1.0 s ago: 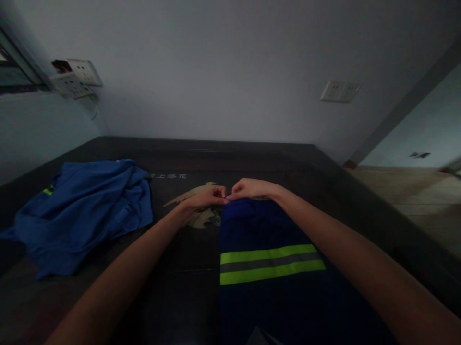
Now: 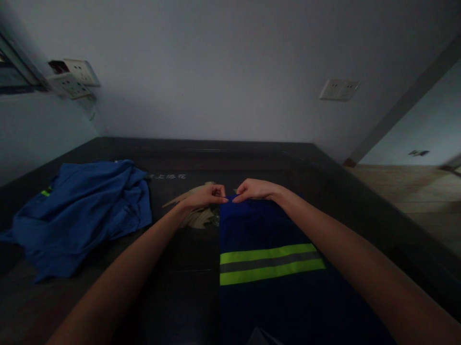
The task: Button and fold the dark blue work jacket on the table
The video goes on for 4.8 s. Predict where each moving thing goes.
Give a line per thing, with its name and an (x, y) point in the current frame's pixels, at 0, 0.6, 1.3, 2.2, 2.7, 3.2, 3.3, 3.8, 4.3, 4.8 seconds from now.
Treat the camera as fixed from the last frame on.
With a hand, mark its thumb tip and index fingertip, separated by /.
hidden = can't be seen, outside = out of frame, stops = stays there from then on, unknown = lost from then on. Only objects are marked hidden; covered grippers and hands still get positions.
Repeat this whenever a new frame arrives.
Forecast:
dark blue work jacket: (285, 291) (287, 292) (288, 294) (290, 302) (292, 310) stops
left hand: (228, 202)/(223, 200) (221, 207)/(226, 205) (225, 204)/(220, 202) (227, 195)/(226, 192) (262, 236)/(259, 211) (263, 234)/(262, 212) (262, 232)/(264, 212) (246, 241)/(245, 218) (274, 311)/(283, 285) outside
right hand: (233, 202)/(242, 203) (227, 202)/(240, 204) (229, 200)/(239, 202) (265, 193)/(263, 190) (287, 232)/(286, 208) (298, 226)/(293, 208) (314, 224)/(306, 206) (339, 332)/(328, 273) unknown

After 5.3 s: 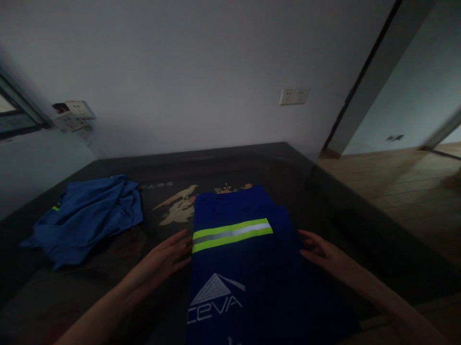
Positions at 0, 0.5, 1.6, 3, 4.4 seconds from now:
dark blue work jacket: (246, 266) (249, 265) (283, 204) (308, 184) (307, 179)
left hand: (187, 243)/(189, 230) (211, 236)/(211, 225) (250, 187)/(244, 177) (311, 202)/(305, 189) (312, 210)/(310, 197)
right hand: (302, 249)/(299, 233) (305, 261)/(289, 250) (311, 192)/(296, 181) (338, 175)/(341, 163) (264, 169)/(265, 162)

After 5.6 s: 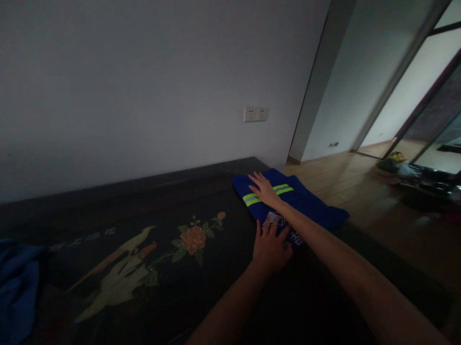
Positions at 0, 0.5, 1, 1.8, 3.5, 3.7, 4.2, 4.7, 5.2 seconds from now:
light blue work shirt: (17, 287) (17, 287) (17, 287) (17, 287) (17, 287) (17, 287) outside (14, 288) (80, 281)
left hand: (294, 245)/(291, 226) (296, 248)/(290, 226) (294, 247)/(289, 225) (295, 249)/(301, 233) (230, 258)/(232, 230) (66, 296)/(81, 266) outside outside outside
right hand: (251, 187)/(250, 177) (307, 212)/(304, 201) (303, 210)/(301, 200) (319, 205)/(323, 206) unknown

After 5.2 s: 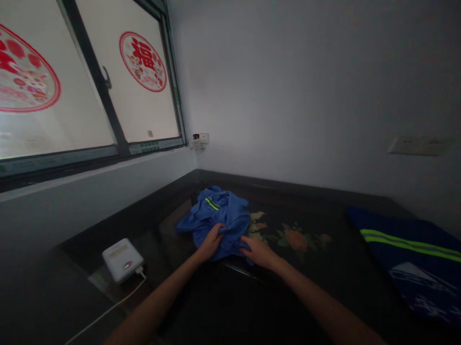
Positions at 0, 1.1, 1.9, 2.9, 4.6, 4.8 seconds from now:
light blue work shirt: (218, 220) (281, 209) (283, 226) (285, 242) (290, 282) (278, 281)
left hand: (224, 234)/(228, 229) (250, 143)/(245, 145) (243, 180)/(249, 177) (232, 243)/(245, 235) (242, 240)/(240, 240) (253, 213)/(250, 209)
right hand: (242, 249)/(240, 247) outside outside (403, 333)/(370, 298) outside (348, 316)/(332, 310)

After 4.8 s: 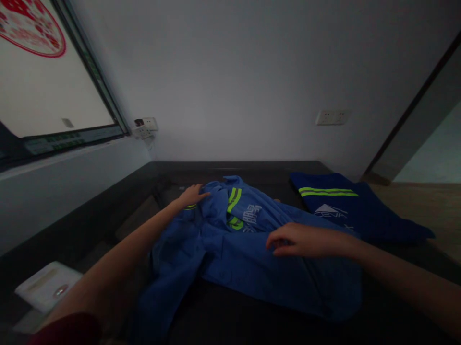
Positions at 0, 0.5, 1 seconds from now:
light blue work shirt: (234, 247) (248, 266) (255, 274)
left hand: (210, 196)/(208, 192) (252, 252)/(249, 234) (234, 221)/(247, 216)
right hand: (277, 254)/(269, 254) (247, 214)/(243, 215) (264, 223)/(259, 219)

